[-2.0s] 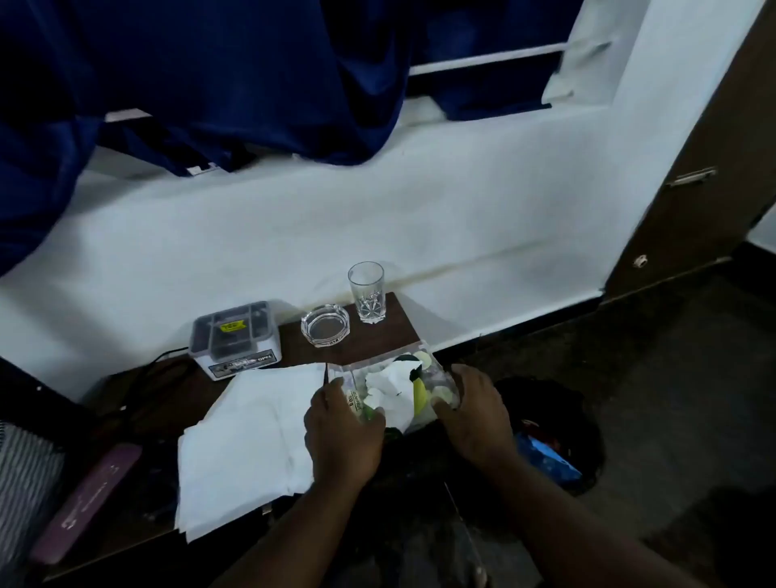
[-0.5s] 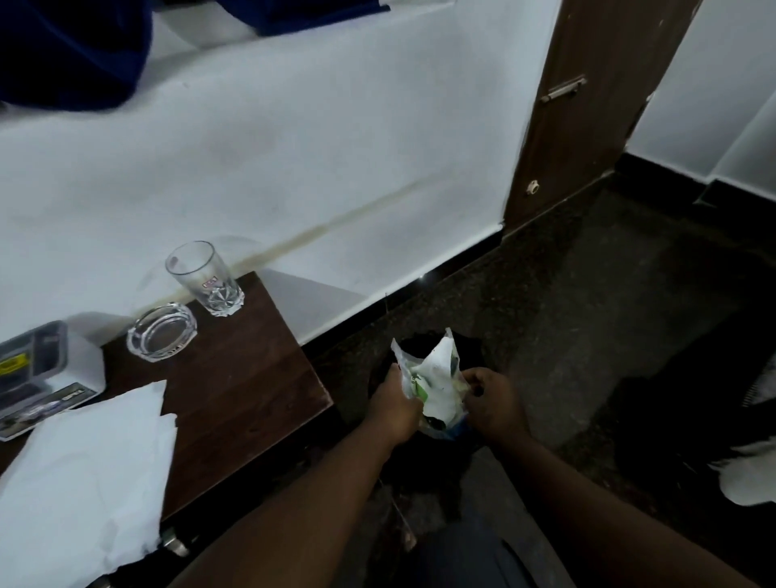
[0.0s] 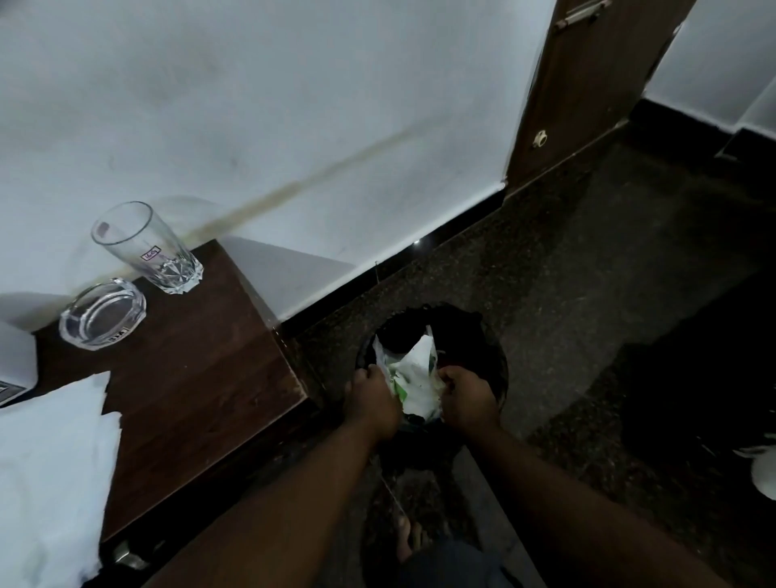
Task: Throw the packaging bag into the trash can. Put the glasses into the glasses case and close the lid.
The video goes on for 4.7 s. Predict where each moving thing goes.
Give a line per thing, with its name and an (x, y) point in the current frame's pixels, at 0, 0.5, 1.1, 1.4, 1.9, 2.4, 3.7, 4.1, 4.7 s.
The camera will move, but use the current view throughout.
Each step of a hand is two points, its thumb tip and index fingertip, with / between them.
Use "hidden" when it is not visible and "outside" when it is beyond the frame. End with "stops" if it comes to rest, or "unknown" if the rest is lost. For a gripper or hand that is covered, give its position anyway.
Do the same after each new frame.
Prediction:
left hand: (385, 399)/(368, 368) (391, 408)/(364, 358) (369, 410)/(350, 346) (249, 427)/(231, 347) outside outside outside outside unknown
right hand: (445, 393)/(437, 379) (443, 393)/(464, 361) (411, 389)/(429, 335) (284, 398)/(301, 325) outside outside outside outside unknown

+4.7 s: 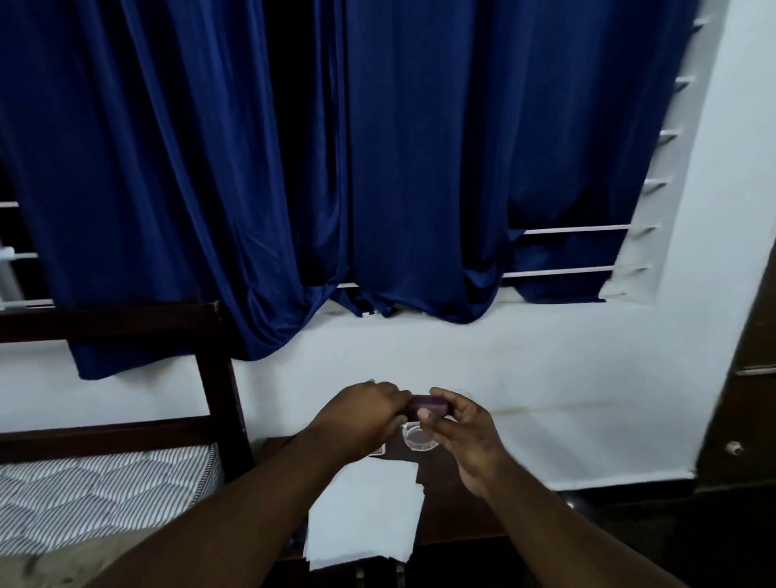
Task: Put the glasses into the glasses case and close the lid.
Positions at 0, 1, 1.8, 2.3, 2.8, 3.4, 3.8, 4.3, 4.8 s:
maroon glasses case: (415, 407) (425, 394) (386, 395) (311, 434) (257, 490) (230, 505) (225, 506) (241, 485) (340, 421)
blue-framed glasses: (295, 523) (295, 523) (295, 523) (295, 523) (295, 523) (295, 523) (291, 525) (297, 483) (359, 417)
left hand: (400, 418)/(409, 398) (377, 411)/(381, 382) (338, 383)/(351, 395) (267, 438)/(273, 438) (211, 500)/(218, 501) (187, 514)/(192, 511) (183, 512)/(189, 510) (204, 486)/(210, 487) (306, 423)/(313, 422)
right hand: (418, 417)/(430, 393) (452, 406)/(453, 379) (411, 427)/(418, 382) (336, 460)/(336, 422) (301, 485)/(298, 481) (298, 503)/(288, 509) (297, 507)/(290, 513) (307, 465)/(303, 470) (371, 404)/(359, 407)

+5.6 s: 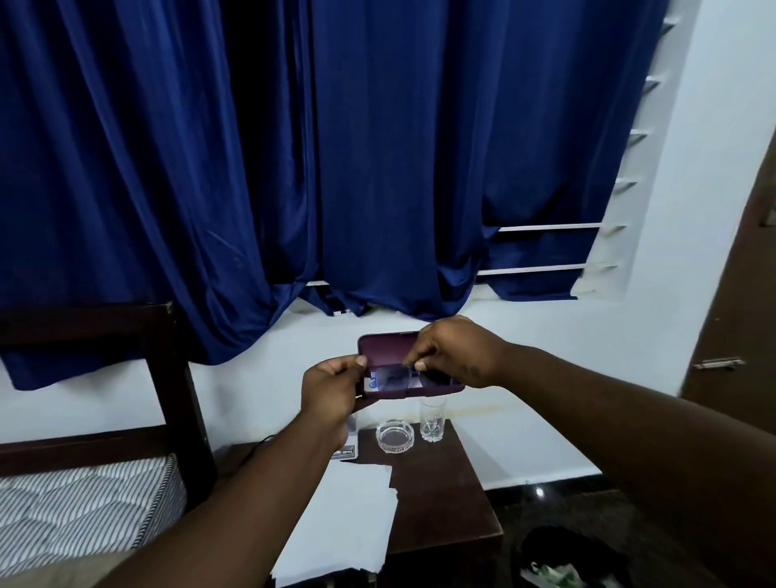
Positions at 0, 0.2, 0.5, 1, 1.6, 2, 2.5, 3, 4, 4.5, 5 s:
maroon glasses case: (405, 367) (406, 369) (396, 360) (369, 351) (362, 345) (359, 342) (369, 345) (367, 346) (339, 356) (326, 362) (276, 391)
blue-framed glasses: (411, 378) (410, 380) (400, 372) (372, 364) (364, 357) (361, 355) (368, 349) hidden hidden hidden hidden
left hand: (362, 361)/(371, 368) (362, 361)/(370, 368) (350, 355)/(361, 362) (321, 351)/(328, 355) (304, 323)/(322, 349) (315, 312)/(320, 340) (322, 326)/(328, 327) (314, 342)/(321, 328) (293, 355)/(297, 349) (281, 366)/(283, 357) (232, 401)/(232, 393)
right hand: (417, 364)/(408, 365) (415, 367)/(402, 365) (415, 345)/(404, 338) (419, 389)/(413, 367) (407, 367)/(404, 348) (403, 368)/(400, 346) (413, 362)/(405, 346) (410, 358)/(401, 345) (382, 340)/(372, 339) (364, 349)/(358, 345) (312, 373)/(310, 373)

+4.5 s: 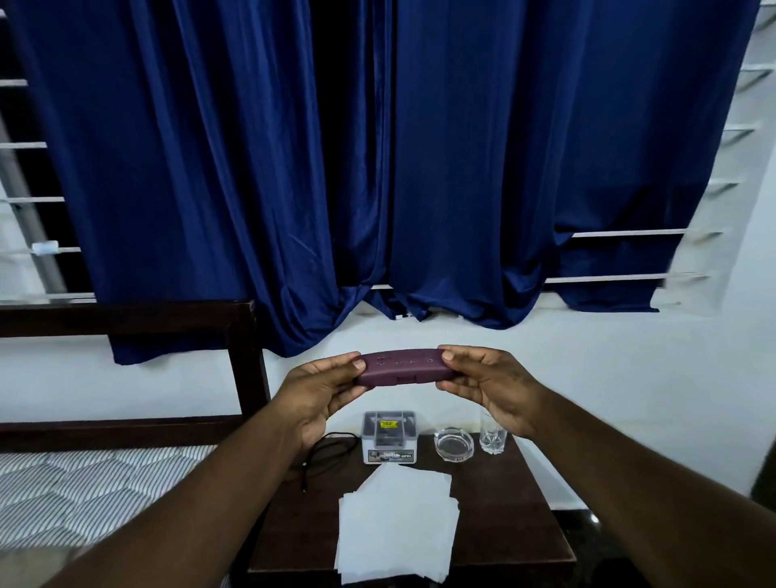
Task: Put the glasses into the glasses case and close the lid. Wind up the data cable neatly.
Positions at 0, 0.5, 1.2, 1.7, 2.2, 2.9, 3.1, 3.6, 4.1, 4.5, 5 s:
maroon glasses case: (405, 366) (351, 390) (283, 492) (284, 532) stops
black data cable: (327, 452) (327, 452) (327, 452) (327, 452) (327, 452) (325, 448) (324, 451) (323, 451) (321, 446) (316, 416) (345, 383)
left hand: (363, 367)/(363, 359) (315, 398)/(313, 390) (269, 531)/(266, 529) (275, 577)/(272, 572) (280, 559)/(258, 567) (328, 467)/(312, 450) (326, 469)/(312, 450) (312, 454)/(315, 447) (310, 445)/(313, 439) (302, 416)/(305, 410) (336, 382)/(336, 379)
right hand: (445, 355)/(436, 351) (388, 375)/(384, 375) (300, 457)/(301, 459) (297, 497)/(297, 497) (301, 494)/(304, 494) (326, 455)/(318, 454) (328, 465)/(321, 453) (326, 448)/(323, 454) (323, 441)/(321, 440) (318, 415)/(312, 411) (349, 385)/(347, 383)

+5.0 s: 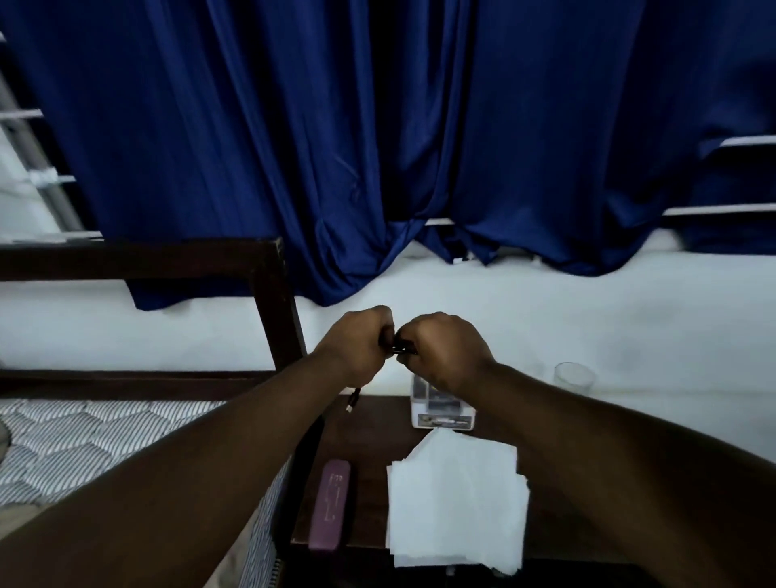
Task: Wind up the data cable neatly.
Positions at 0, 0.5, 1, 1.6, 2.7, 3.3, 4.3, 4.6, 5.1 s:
black data cable: (395, 346) (586, 410) outside outside outside outside outside outside outside
left hand: (385, 346)/(386, 343) (547, 389)/(563, 380) (766, 420)/(765, 413) outside/(770, 394) outside outside outside outside outside
right hand: (402, 351)/(399, 348) (583, 392)/(580, 396) outside outside outside outside outside outside outside

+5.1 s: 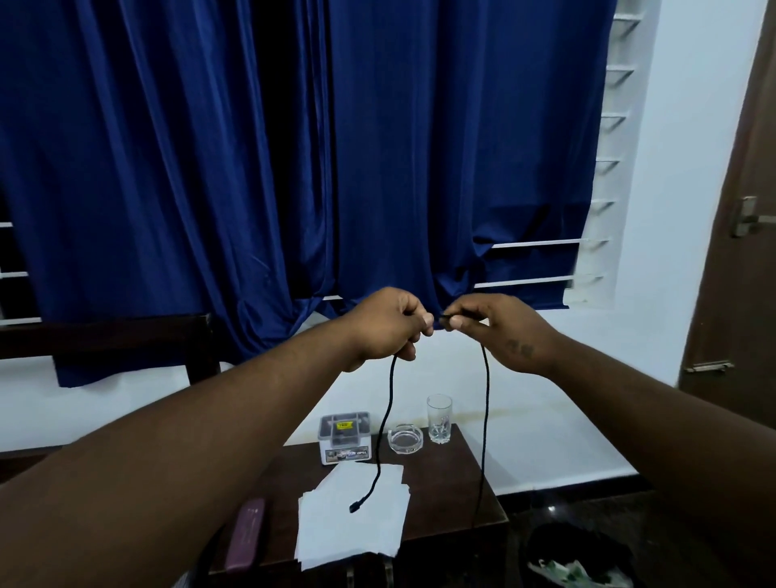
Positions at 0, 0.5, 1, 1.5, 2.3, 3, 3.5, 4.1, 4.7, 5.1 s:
black data cable: (439, 319) (432, 313) (433, 313) (429, 314) (423, 317) (433, 306) (420, 330) (413, 324) (410, 319) (399, 318)
left hand: (429, 316)/(428, 334) (429, 312)/(429, 331) (420, 312)/(421, 330) (419, 313)/(419, 330) (418, 316)/(419, 334) (411, 317)/(420, 333) (416, 280)/(428, 295) (402, 313)/(404, 332) (415, 299)/(425, 314) (399, 288)/(414, 295)
right hand: (451, 320)/(445, 327) (436, 314)/(431, 322) (444, 311)/(442, 320) (438, 316)/(430, 317) (424, 317)/(417, 323) (451, 297)/(444, 304) (424, 333)/(419, 345) (420, 321)/(418, 332) (437, 303)/(426, 304) (405, 338)/(398, 364)

